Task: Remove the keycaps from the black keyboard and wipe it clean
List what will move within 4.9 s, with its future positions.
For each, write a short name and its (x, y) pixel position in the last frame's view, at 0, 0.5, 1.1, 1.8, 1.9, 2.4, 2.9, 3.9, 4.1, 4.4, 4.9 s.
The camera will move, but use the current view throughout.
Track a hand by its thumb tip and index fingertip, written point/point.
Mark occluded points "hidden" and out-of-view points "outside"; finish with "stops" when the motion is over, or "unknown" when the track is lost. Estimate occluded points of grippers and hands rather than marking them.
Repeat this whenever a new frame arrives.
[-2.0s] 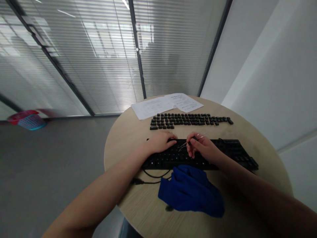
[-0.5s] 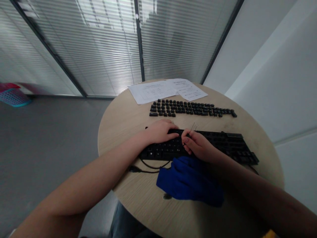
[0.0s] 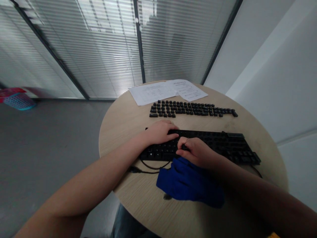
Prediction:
wire keycap puller with black handle: (184, 146) (192, 136) (195, 130) (191, 132) (191, 132) (196, 131) (209, 130) (210, 128) (196, 119) (198, 120) (201, 124)
black keycap: hidden (180, 143) (183, 138) (182, 141) (182, 141) (180, 138) (181, 132) (193, 127) (185, 119) (178, 116) (177, 115)
left hand: (178, 135)/(178, 131) (177, 135)/(178, 130) (180, 139)/(185, 136) (179, 142)/(183, 142) (179, 142)/(183, 142) (176, 136)/(180, 136) (178, 131)/(181, 130) (175, 126)/(177, 123) (166, 126)/(167, 127) (165, 128)/(165, 129) (165, 129)/(167, 130)
right hand: (176, 151)/(180, 152) (192, 130)/(190, 138) (197, 119)/(192, 128) (194, 120)/(189, 131) (194, 120)/(189, 131) (195, 122)/(193, 130) (212, 122)/(197, 132) (191, 130)/(192, 129) (185, 121)/(186, 121) (178, 118)/(179, 117) (179, 116)/(179, 113)

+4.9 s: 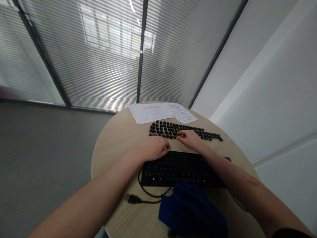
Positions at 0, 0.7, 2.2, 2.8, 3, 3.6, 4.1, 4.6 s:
wire keycap puller with black handle: (201, 148) (208, 155) (197, 162) (194, 169) (198, 166) (200, 159) (199, 156) (198, 159)
left hand: (167, 151)/(168, 151) (175, 159)/(177, 155) (177, 167)/(180, 156) (176, 167)/(181, 155) (177, 167)/(181, 155) (176, 167)/(180, 155) (187, 162)/(189, 160) (190, 169)/(191, 169)
right hand: (177, 138)/(177, 135) (211, 147)/(201, 151) (190, 165)/(191, 168) (188, 174)/(191, 176) (189, 170)/(192, 173) (201, 154)/(196, 160) (201, 148)/(195, 155) (200, 148)/(194, 157)

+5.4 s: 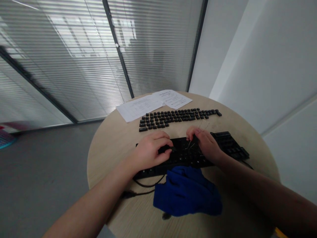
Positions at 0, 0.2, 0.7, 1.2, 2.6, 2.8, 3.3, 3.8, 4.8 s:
wire keycap puller with black handle: (195, 139) (193, 138) (188, 146) (186, 129) (204, 132) (196, 134) (192, 144) (191, 145) (191, 149)
black keycap: (173, 149) (174, 148) (177, 147) (179, 131) (172, 125) stops
left hand: (170, 149)/(173, 148) (171, 148)/(174, 147) (173, 151)/(175, 149) (162, 144)/(163, 143) (164, 145)/(166, 145) (166, 151)/(169, 149) (169, 154)/(172, 147) (171, 157)/(174, 147) (171, 158)/(173, 148)
right hand: (193, 129)/(190, 141) (188, 134)/(184, 139) (176, 151)/(176, 151) (178, 132)/(180, 132) (203, 113)/(194, 128) (197, 127)/(193, 133) (186, 145)/(188, 149) (186, 146)/(188, 151) (184, 155)/(186, 157)

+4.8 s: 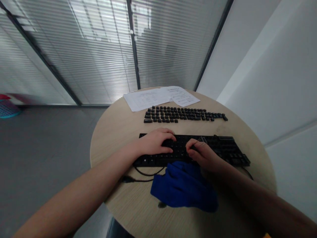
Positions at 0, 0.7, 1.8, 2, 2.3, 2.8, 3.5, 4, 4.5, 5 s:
wire keycap puller with black handle: (194, 146) (199, 137) (200, 140) (200, 145) (198, 150) (192, 120) (201, 121) (210, 122) (203, 136) (201, 142)
black keycap: hidden (184, 147) (183, 144) (183, 145) (186, 148) (184, 121) (177, 121) (180, 121) stops
left hand: (171, 152)/(175, 143) (179, 147)/(183, 142) (180, 144)/(182, 142) (180, 146)/(183, 144) (183, 150)/(185, 148) (163, 134)/(168, 134) (163, 137)/(169, 137) (165, 137)/(168, 137) (171, 147)/(175, 140) (170, 146)/(175, 138)
right hand: (186, 151)/(187, 154) (197, 134)/(194, 140) (199, 136)/(192, 143) (192, 143)/(185, 144) (185, 152)/(183, 149) (184, 124)/(185, 122) (181, 122)/(181, 120) (213, 110)/(200, 118) (203, 140)/(200, 137) (205, 133)/(197, 141)

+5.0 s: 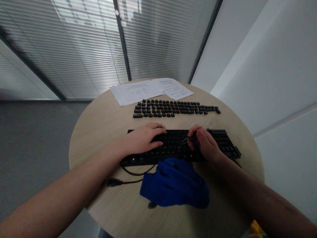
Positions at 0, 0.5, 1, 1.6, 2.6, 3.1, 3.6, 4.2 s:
wire keycap puller with black handle: (193, 137) (190, 139) (191, 142) (192, 145) (192, 140) (192, 138) (189, 140) (201, 131)
black keycap: hidden hidden hidden hidden (177, 147) (177, 150) (175, 155) (171, 140)
left hand: (161, 143)/(166, 133) (161, 143)/(166, 136) (161, 142)/(167, 136) (161, 142)/(167, 136) (163, 146)/(167, 136) (174, 149)/(177, 149) (173, 154)/(175, 154) (167, 140)/(170, 139)
right hand: (197, 128)/(189, 136) (190, 130)/(187, 141) (184, 141)/(186, 148) (185, 142)/(186, 150) (201, 131)/(195, 138) (199, 129)/(191, 138) (194, 127)/(188, 138) (205, 120)/(202, 130)

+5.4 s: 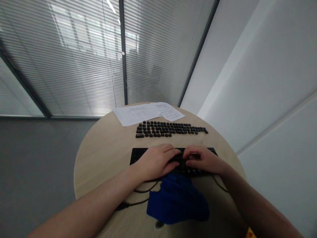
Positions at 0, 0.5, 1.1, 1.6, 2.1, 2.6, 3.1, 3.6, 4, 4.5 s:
wire keycap puller with black handle: (194, 157) hidden hidden (203, 145) (201, 147) (200, 145) (201, 147) (196, 156) (194, 157) (193, 161)
black keycap: (181, 157) (176, 134) stops
left hand: (177, 162)/(179, 155) (159, 144)/(159, 147) (159, 145)/(161, 148) (161, 146)/(162, 150) (160, 147)/(161, 148) (164, 153)/(166, 154) (164, 154)/(167, 154) (168, 156)/(171, 155) (168, 163)/(172, 157) (168, 163)/(171, 158)
right hand: (184, 162)/(183, 160) (176, 135)/(177, 135) (175, 135)/(174, 135) (207, 130)/(196, 140) (201, 143)/(196, 147) (197, 146)/(194, 145) (205, 141)/(198, 148) (198, 149)/(193, 158) (194, 150)/(191, 160) (189, 160)/(190, 167)

